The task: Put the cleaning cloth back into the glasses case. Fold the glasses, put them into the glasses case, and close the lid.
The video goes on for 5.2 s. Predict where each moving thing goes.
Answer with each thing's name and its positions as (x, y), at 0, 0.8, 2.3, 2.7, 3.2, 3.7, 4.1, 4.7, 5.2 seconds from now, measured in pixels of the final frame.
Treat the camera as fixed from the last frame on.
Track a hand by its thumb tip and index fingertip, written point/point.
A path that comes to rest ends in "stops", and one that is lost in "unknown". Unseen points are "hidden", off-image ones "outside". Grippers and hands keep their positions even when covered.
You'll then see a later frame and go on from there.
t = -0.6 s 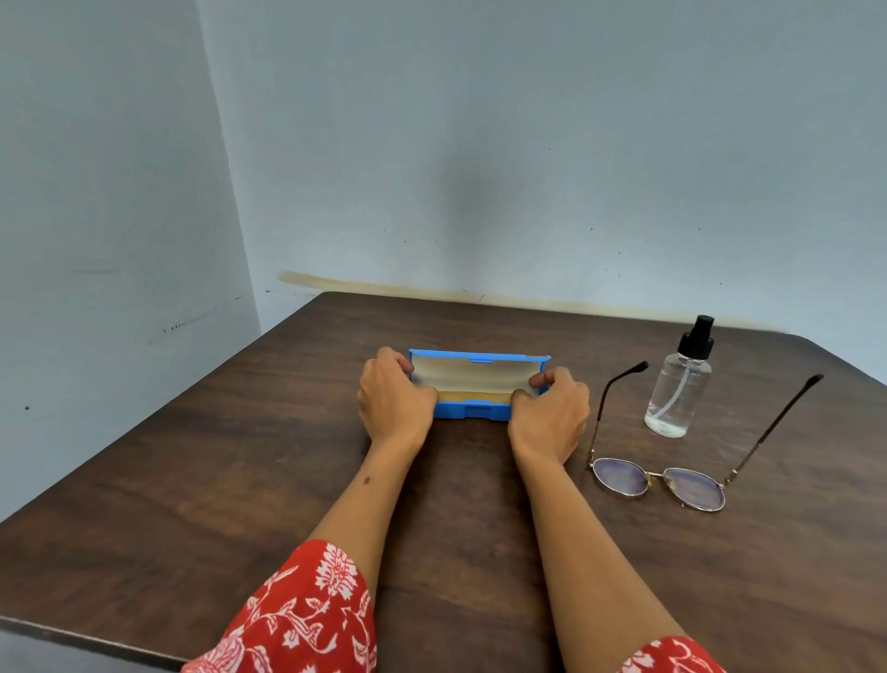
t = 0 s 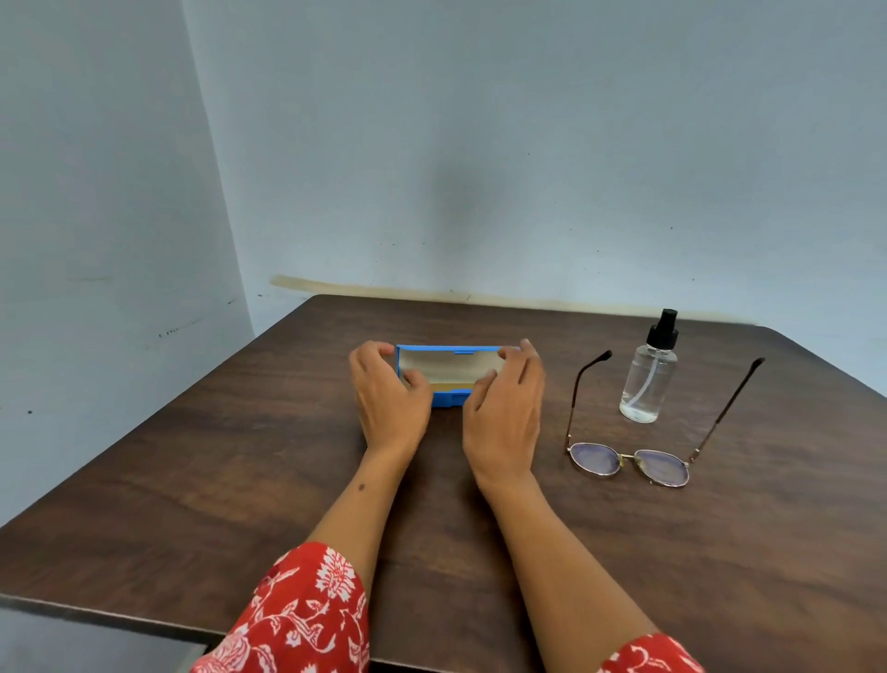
metal-framed eyeglasses: (628, 458) (630, 458) (559, 444) (554, 443) (553, 447) (558, 449) (556, 444) (538, 431) (512, 407)
left hand: (406, 366)/(390, 350) (564, 439)/(538, 386) (503, 411)/(508, 386) (505, 413)/(519, 401) (497, 418)/(506, 395) (497, 418)/(510, 416) (494, 411)/(500, 405) (470, 391)/(458, 392) (444, 368)/(445, 375)
right hand: (494, 377)/(499, 355) (735, 409)/(728, 407) (632, 420)/(621, 388) (618, 423)/(623, 409) (592, 422)/(581, 415) (589, 427)/(575, 422) (588, 434)/(584, 420) (575, 434)/(593, 409) (545, 410)/(548, 394)

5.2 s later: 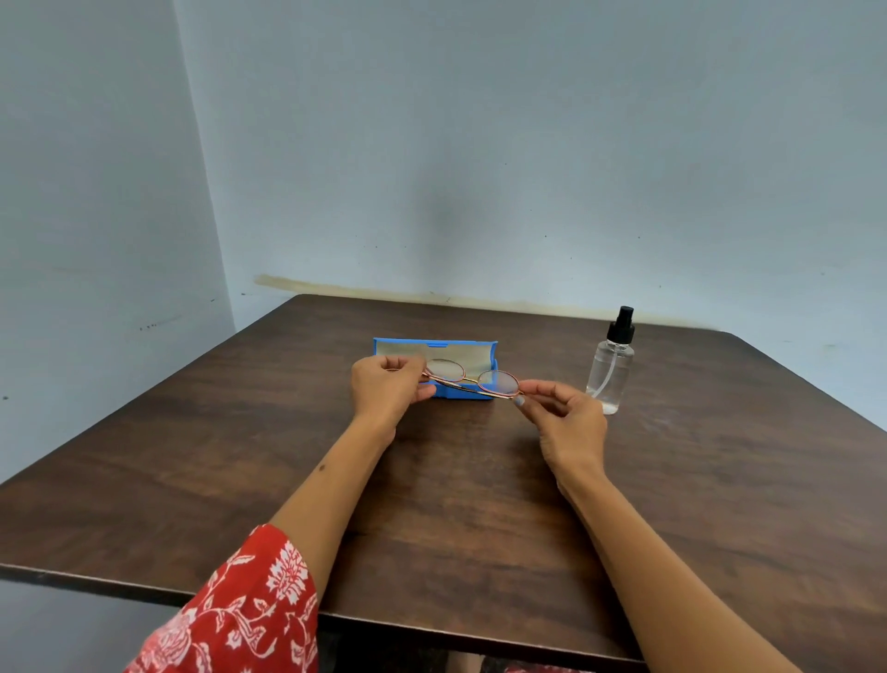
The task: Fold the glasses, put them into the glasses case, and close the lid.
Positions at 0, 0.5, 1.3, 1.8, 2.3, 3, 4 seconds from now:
blue glasses case: (435, 368) (435, 368) (435, 368) (435, 368) (469, 372) (482, 384) (486, 386)
metal-framed eyeglasses: (471, 380) (422, 351) (423, 362) (447, 357) (447, 357) hidden hidden
left hand: (419, 359)/(419, 366) (386, 356)/(381, 355) (387, 369)/(379, 360) (387, 315)/(367, 330) (429, 318)/(418, 340) (470, 365)/(440, 350) (456, 359)/(430, 337)
right hand: (514, 399)/(516, 383) (477, 365)/(476, 352) (481, 365)/(475, 362) (489, 332)/(512, 338) (519, 328)/(520, 349) (502, 365)/(530, 355) (588, 365)/(634, 361)

